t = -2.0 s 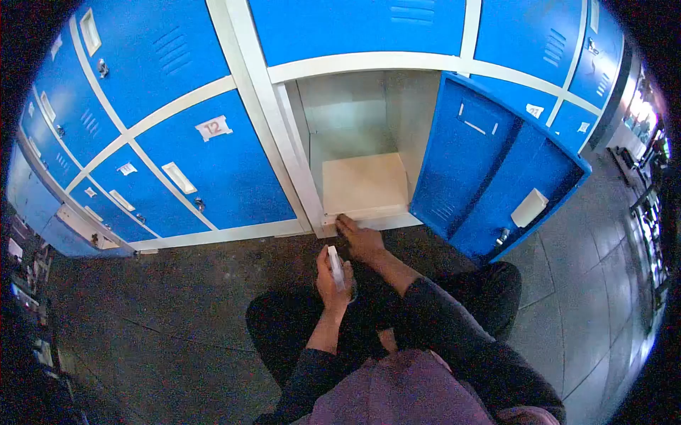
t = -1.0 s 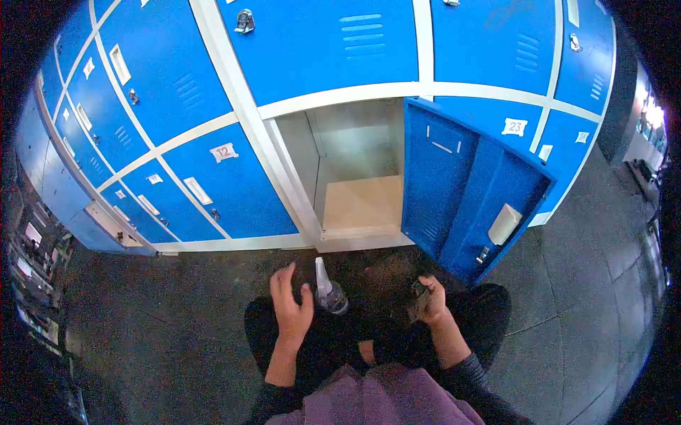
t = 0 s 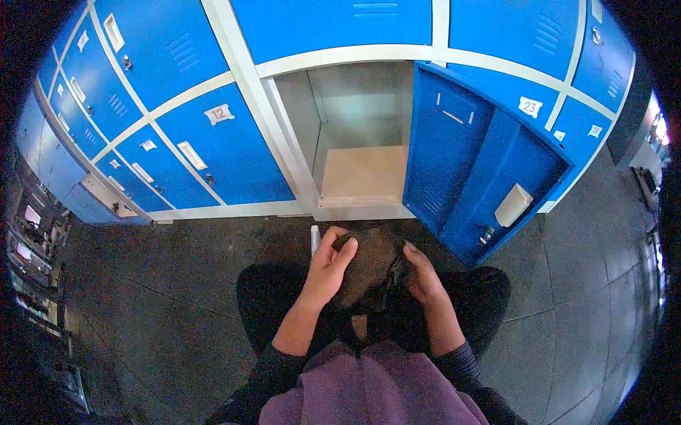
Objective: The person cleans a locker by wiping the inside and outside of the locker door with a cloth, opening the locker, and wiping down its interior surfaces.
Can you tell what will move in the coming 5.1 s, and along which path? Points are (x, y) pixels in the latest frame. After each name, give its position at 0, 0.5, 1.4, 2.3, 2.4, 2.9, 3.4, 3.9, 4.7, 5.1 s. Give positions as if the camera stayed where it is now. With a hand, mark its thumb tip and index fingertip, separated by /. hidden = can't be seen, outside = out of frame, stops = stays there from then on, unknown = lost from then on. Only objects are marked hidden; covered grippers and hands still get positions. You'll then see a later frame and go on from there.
dark olive cleaning cloth: (370, 266) (373, 271) (387, 255) (421, 247) (410, 245) (365, 261) (362, 266) (366, 273) (360, 283) (363, 292)
left hand: (355, 240)/(352, 237) (351, 238)/(348, 230) (384, 263)/(376, 239) (343, 256)/(341, 242) (356, 265)/(357, 250) (391, 313)/(391, 276) (346, 269)/(349, 247) (339, 265)/(334, 258) (353, 278)/(349, 263) (355, 276)/(352, 265)
right hand: (403, 249)/(398, 242) (403, 257)/(396, 242) (394, 257)/(385, 252) (445, 215)/(442, 216) (426, 218)/(429, 214) (383, 221)/(385, 214) (374, 289)/(398, 208) (399, 261)/(414, 216) (381, 297)/(359, 283) (385, 291)/(375, 286)

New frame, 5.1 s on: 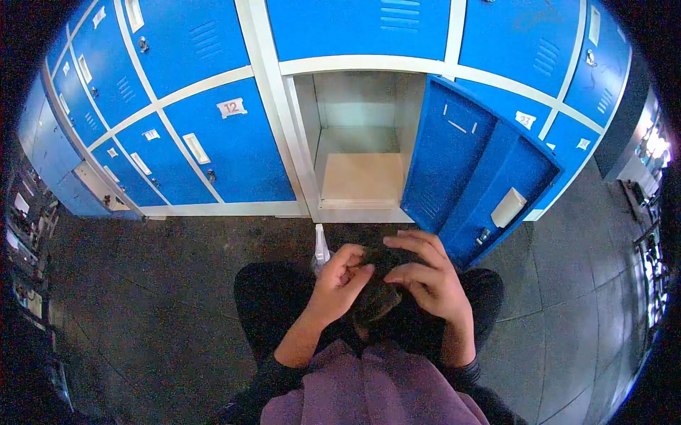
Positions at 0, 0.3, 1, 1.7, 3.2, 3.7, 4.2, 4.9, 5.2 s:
dark olive cleaning cloth: (379, 282) (378, 285) (367, 268) (386, 259) (390, 278) (388, 277) (391, 282) (367, 279) (380, 250)
left hand: (369, 267)/(367, 257) (369, 264)/(365, 253) (340, 251)/(337, 240) (336, 242)/(330, 234) (351, 277)/(383, 286) (357, 270)/(383, 270) (367, 280)/(378, 277) (347, 257)/(335, 234) (344, 264)/(330, 228)
right hand: (401, 279)/(394, 274) (396, 263)/(396, 257) (388, 289)/(395, 265) (443, 251)/(436, 223) (413, 254)/(421, 234) (418, 261)/(428, 242) (419, 268)/(426, 249) (393, 274)/(391, 260) (419, 259)/(430, 239)

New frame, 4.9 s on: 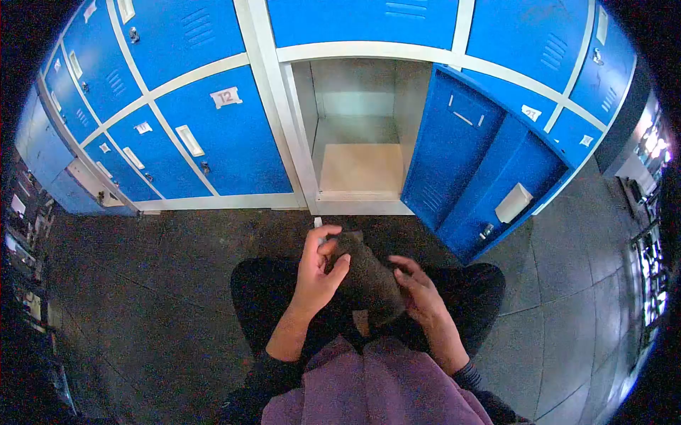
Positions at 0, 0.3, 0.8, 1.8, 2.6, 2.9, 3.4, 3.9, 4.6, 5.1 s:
clear spray bottle with white trigger: (318, 226) (318, 226) (318, 226) (318, 226) (355, 242) (390, 239) (439, 236) (372, 240) (342, 222) (336, 234)
dark olive cleaning cloth: (369, 276) (384, 246) (396, 299) (412, 284) (490, 237) (486, 239) (482, 239) (512, 225) (476, 115) (443, 183)
left hand: (350, 254)/(337, 231) (345, 262)/(331, 224) (340, 309)/(255, 243) (315, 241)/(302, 201) (350, 244)/(341, 224) (373, 241)/(370, 224) (422, 239)/(420, 231) (370, 245)/(367, 237) (355, 235)/(349, 231) (349, 238)/(344, 234)
right hand: (396, 271)/(394, 256) (424, 256)/(435, 235) (475, 339)/(509, 320) (454, 275)/(426, 258) (509, 245)/(501, 223) (507, 245)/(501, 224) (496, 239)/(491, 222) (516, 235)/(520, 211) (434, 118)/(440, 93) (422, 190)/(419, 172)

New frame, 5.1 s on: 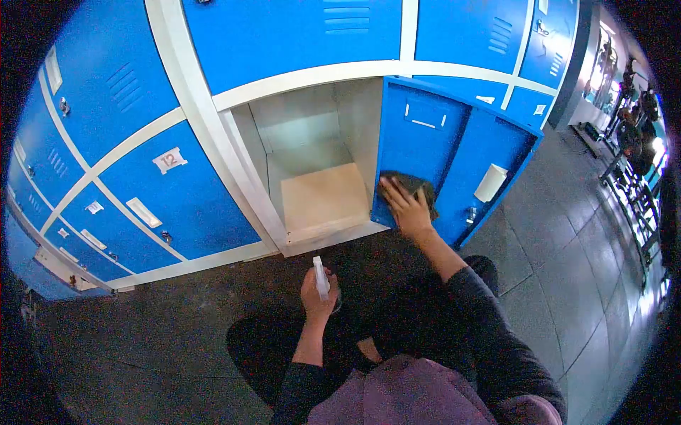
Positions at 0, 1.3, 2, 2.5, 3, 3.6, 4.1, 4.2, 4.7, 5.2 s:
dark olive cleaning cloth: (411, 193) (431, 124) (432, 122) (405, 199) (423, 121) (412, 168) (417, 148) (408, 184) (428, 117) (403, 201)
right hand: (391, 206)/(384, 188) (394, 124)/(400, 101) (395, 125)/(414, 102) (394, 211)/(390, 194) (397, 136)/(390, 114) (401, 186)/(388, 167) (401, 164)/(389, 143) (398, 200)/(385, 183) (396, 123)/(398, 100) (388, 210)/(394, 195)

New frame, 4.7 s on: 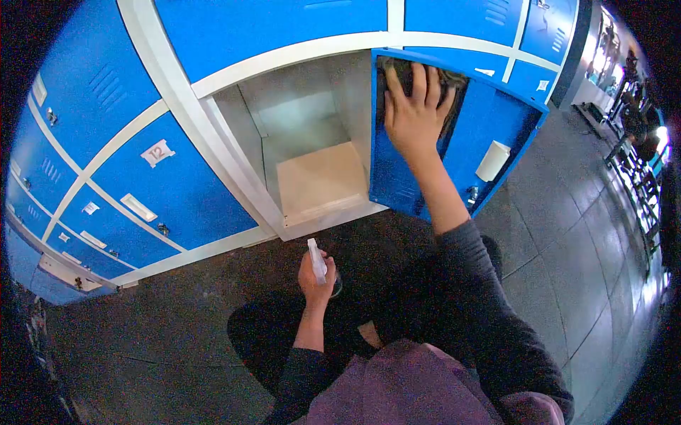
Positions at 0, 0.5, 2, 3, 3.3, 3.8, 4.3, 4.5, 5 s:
dark olive cleaning cloth: (421, 90) (401, 180) (413, 122) (399, 196) (397, 206) (404, 212) (383, 202) (394, 207) (383, 203)
right hand: (388, 97)/(388, 73) (385, 190)/(391, 174) (394, 134)/(381, 112) (393, 210)/(384, 192) (387, 219)/(384, 201) (397, 227)/(406, 212) (369, 213)/(375, 206) (384, 218)/(390, 211) (372, 216)/(381, 206)

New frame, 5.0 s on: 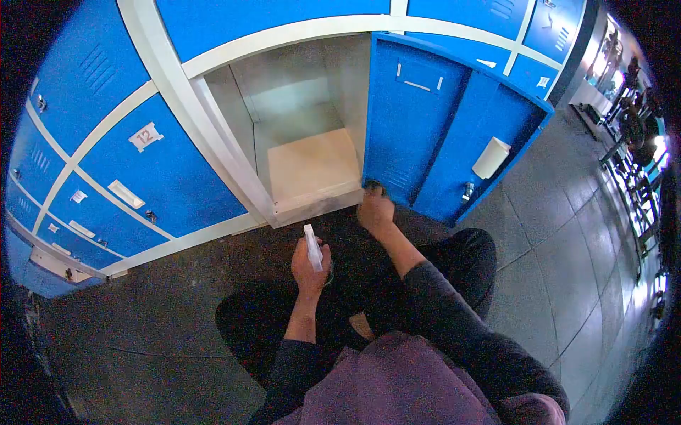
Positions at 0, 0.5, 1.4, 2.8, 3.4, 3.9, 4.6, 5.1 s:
dark olive cleaning cloth: (376, 191) (401, 201) (518, 104) (488, 94) (469, 140) (480, 141) (465, 159) (450, 197)
blue metal locker door: (451, 126) (451, 126) (452, 131) (452, 121) (451, 125) (449, 124) (447, 125) (436, 128)
right hand: (364, 204)/(374, 195) (388, 217)/(399, 200) (468, 124)/(502, 86) (462, 89)/(494, 74) (443, 133)/(476, 120) (466, 132)/(500, 123) (449, 151)/(479, 135) (426, 191)/(458, 182)

